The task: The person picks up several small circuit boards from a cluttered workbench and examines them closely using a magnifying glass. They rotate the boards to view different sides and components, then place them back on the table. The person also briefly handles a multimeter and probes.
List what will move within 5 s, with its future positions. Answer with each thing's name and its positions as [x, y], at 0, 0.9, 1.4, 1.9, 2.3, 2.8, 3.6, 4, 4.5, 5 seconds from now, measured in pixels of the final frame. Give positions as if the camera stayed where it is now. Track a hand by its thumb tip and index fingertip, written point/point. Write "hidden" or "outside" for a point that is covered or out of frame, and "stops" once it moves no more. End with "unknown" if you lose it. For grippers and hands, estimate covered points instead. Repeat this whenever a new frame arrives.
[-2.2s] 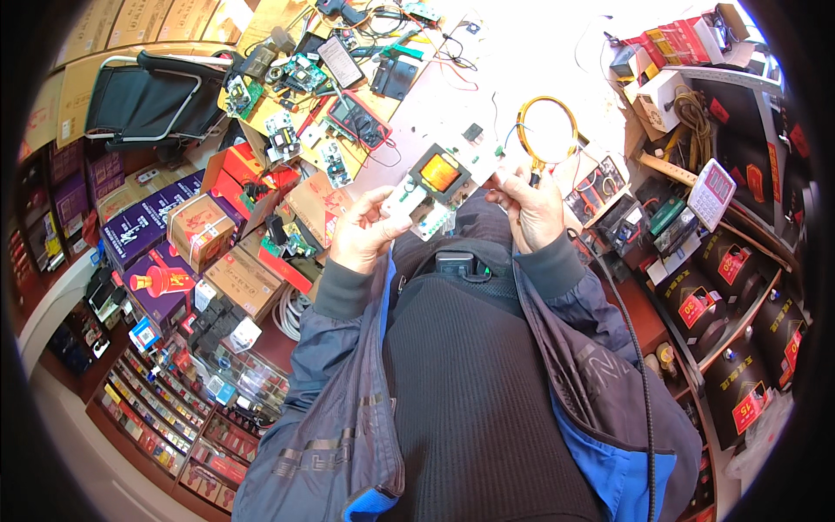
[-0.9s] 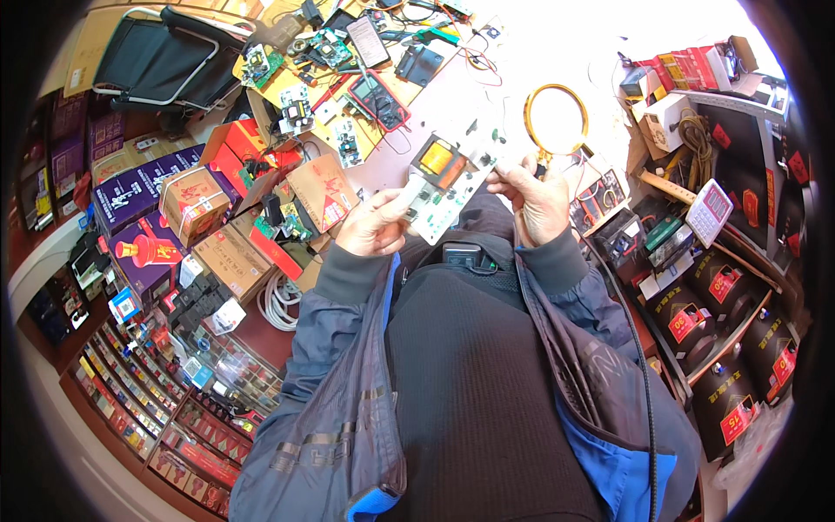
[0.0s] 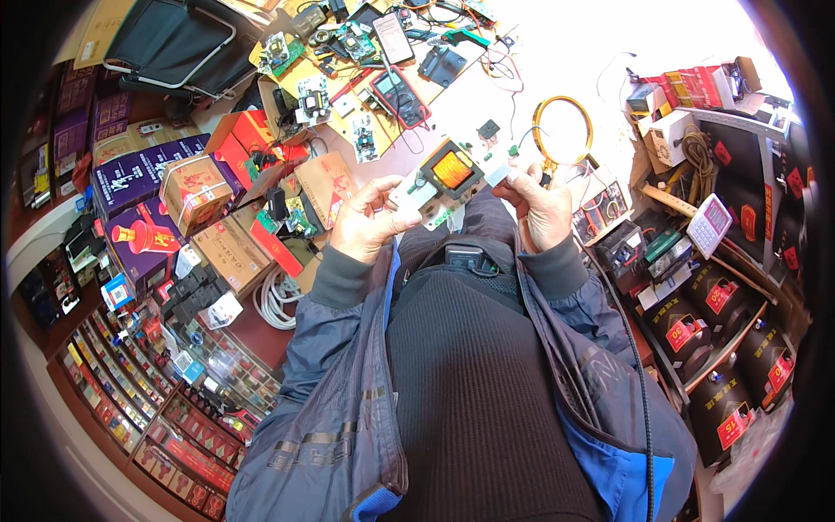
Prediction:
large white circuit board with orange transformer: [451, 177] [446, 169] [445, 167] [449, 163] [442, 162] [432, 167] [426, 173] [405, 178] [335, 142] [312, 103]
gold-rimmed magnifying glass: [562, 132] [551, 126] [551, 125] [550, 123] [547, 124] [547, 124] [532, 122] [506, 117] [460, 118] [409, 130]
left hand: [416, 220]/[407, 183] [414, 214]/[403, 181] [412, 211]/[405, 181] [416, 215]/[404, 175] [412, 210]/[400, 177] [405, 212]/[395, 183] [402, 219]/[392, 191] [392, 218]/[385, 197] [338, 169]/[334, 164] [321, 128]/[320, 128]
right hand: [518, 172]/[525, 177] [512, 168]/[516, 170] [511, 166]/[513, 167] [514, 166]/[520, 173] [513, 161]/[517, 172] [511, 161]/[512, 168] [498, 167]/[514, 180] [476, 168]/[478, 156] [441, 168]/[443, 166] [390, 173]/[397, 175]

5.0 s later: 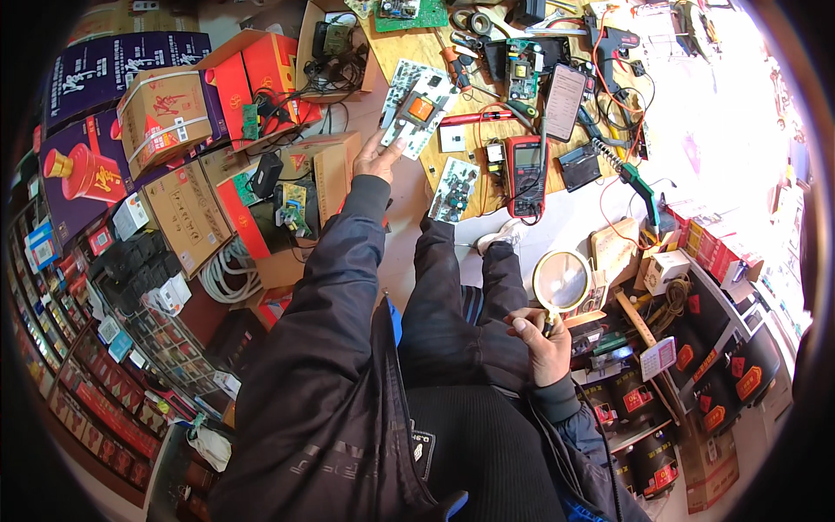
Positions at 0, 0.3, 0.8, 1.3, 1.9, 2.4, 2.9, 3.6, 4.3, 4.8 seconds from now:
gold-rimmed magnifying glass: [562, 282] [559, 271] [546, 256] [536, 247] [515, 238] [541, 231] [509, 223] [475, 192] [479, 269] [485, 268]
left hand: [401, 141]/[390, 132] [403, 146]/[386, 138] [395, 166]/[393, 173] [381, 210]/[381, 219] [385, 207]/[406, 204] [397, 206]/[401, 189] [414, 222]/[424, 219] [453, 232]/[458, 222] [445, 266]/[453, 255] [455, 266]/[459, 253]
right hand: [522, 322]/[521, 319] [519, 315]/[517, 309] [514, 297]/[530, 318] [510, 286]/[525, 308] [497, 280]/[506, 291] [511, 271]/[525, 291] [480, 263]/[483, 265] [461, 237]/[459, 223] [463, 290]/[466, 273] [545, 278]/[542, 268]

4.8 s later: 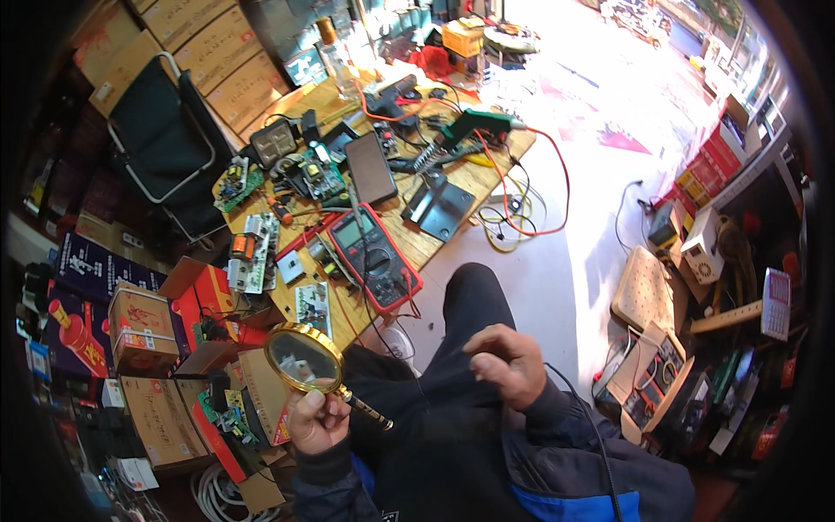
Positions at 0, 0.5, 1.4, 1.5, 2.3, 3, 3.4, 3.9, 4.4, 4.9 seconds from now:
gold-rimmed magnifying glass: [304, 359] [301, 353] [433, 256] [443, 251] [325, 190] [267, 250] [281, 249] [270, 247] stops
left hand: [311, 393]/[321, 380] [325, 386]/[338, 374] [306, 360]/[326, 350] [302, 360]/[322, 351] [286, 345]/[303, 338] [298, 284]/[306, 297] [303, 283]/[304, 293] [266, 334]/[270, 333] [260, 348]/[264, 344] [249, 311]/[268, 306]
right hand: [476, 358]/[471, 351] [415, 376]/[413, 372] [486, 316]/[478, 314] [493, 309]/[485, 308] [387, 259]/[386, 260] [321, 356]/[328, 330] [357, 315]/[361, 288] [323, 282]/[302, 246] [378, 313]/[363, 263] [343, 189]/[358, 178]

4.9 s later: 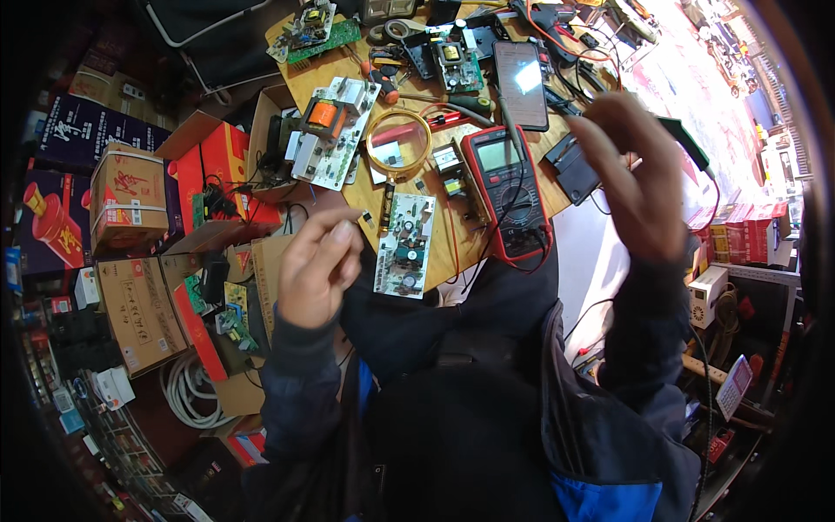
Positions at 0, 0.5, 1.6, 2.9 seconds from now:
grey multimeter probe: [510, 130] [510, 130] [557, 213] [574, 280]
left hand: [335, 224]/[359, 217] [352, 132]/[401, 137] [324, 181]/[365, 161] [437, 103]/[433, 102]
right hand: [581, 135]/[593, 128] [517, 130]/[529, 100] [549, 247]/[563, 182] [584, 300]/[572, 269]

